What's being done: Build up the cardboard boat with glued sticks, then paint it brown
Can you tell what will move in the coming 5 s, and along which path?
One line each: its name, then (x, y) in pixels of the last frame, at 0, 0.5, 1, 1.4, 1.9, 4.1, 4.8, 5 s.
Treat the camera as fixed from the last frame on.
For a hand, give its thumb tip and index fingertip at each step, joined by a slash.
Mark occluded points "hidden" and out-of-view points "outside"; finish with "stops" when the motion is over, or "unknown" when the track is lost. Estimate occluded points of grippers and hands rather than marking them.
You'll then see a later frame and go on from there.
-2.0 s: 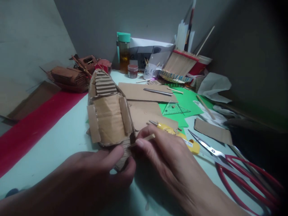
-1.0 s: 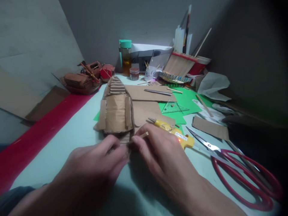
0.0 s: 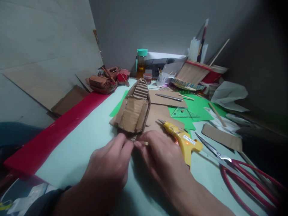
short wooden stick: (142, 143) (138, 142) (139, 145) (140, 146) hidden hidden (143, 139) (146, 138)
left hand: (126, 150)/(131, 153) (124, 147)/(129, 151) (124, 150)/(130, 153) (126, 146)/(131, 147) (129, 145)/(131, 149) (126, 146)/(130, 152) (125, 127)/(125, 127) (131, 128)/(131, 131)
right hand: (141, 142)/(138, 148) (144, 141)/(141, 147) (145, 150)/(136, 161) (141, 145)/(136, 150) (144, 147)/(138, 151) unknown

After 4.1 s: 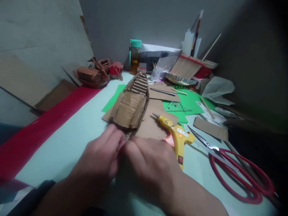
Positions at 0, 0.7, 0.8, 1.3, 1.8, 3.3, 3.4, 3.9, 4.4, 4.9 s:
cardboard boat: (130, 107) (129, 109) (130, 109) (128, 106) (129, 109) (127, 106) (123, 104) (106, 89) (108, 92) (120, 103)
short wooden stick: hidden (137, 134) (140, 132) (134, 124) (141, 122) (135, 125) (130, 119) (121, 107) (125, 112) (130, 117)
yellow hot glue gun: (177, 132) (177, 132) (177, 132) (177, 132) (177, 132) (177, 132) (177, 132) (177, 132) (176, 136) (190, 133)
left hand: (120, 141)/(124, 147) (118, 122)/(119, 122) (125, 123)/(125, 126) (135, 125)/(130, 132) (135, 131)/(130, 135) (131, 126)/(127, 140) (130, 124)/(128, 131) (118, 105)/(121, 111) (119, 111)/(122, 110) (125, 120)/(128, 122)

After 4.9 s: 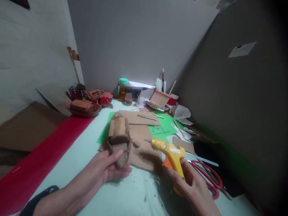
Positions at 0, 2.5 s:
yellow hot glue gun: (172, 153) (145, 136)
left hand: (126, 151)/(126, 152) (123, 132)/(128, 133)
right hand: (169, 163)/(171, 166) (153, 147)/(153, 147)

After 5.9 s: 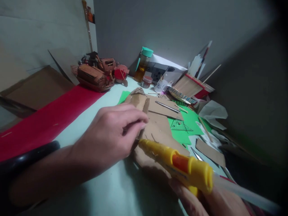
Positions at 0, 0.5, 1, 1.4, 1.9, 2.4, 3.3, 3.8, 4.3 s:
cardboard boat: (136, 107) (138, 107) (141, 111) (141, 111) (143, 112) (145, 113) (147, 112) (137, 118) (136, 117)
yellow hot glue gun: hidden hidden (175, 134) (171, 129) (176, 132) (199, 145) (203, 154) stops
left hand: (144, 122)/(150, 122) (144, 122)/(149, 123) (145, 127)/(150, 129) (143, 128)/(148, 130) (146, 129)/(150, 130) (144, 130)/(151, 131) (145, 130)/(152, 129) (129, 123)/(121, 122) (134, 128)/(128, 122)

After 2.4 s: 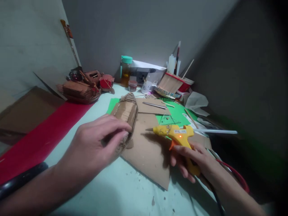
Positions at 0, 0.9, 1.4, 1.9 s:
cardboard boat: (125, 116) (126, 116) (123, 122) (121, 122)
yellow hot glue gun: (178, 134) (175, 141) stops
left hand: (126, 132)/(133, 131) (126, 131)/(133, 129) (115, 128)/(110, 128) (119, 132)/(116, 127)
right hand: (170, 144)/(174, 160) (126, 143)/(124, 140) (129, 140)/(125, 142) (137, 137)/(131, 136)

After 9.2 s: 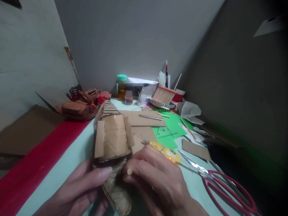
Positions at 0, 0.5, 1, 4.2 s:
cardboard boat: hidden hidden (114, 145) (102, 141)
short wooden stick: (129, 172) (129, 171) (130, 170) (109, 177)
right hand: (129, 172)/(126, 181) (128, 174)/(126, 181) (129, 174)/(126, 182) (136, 176)/(130, 157)

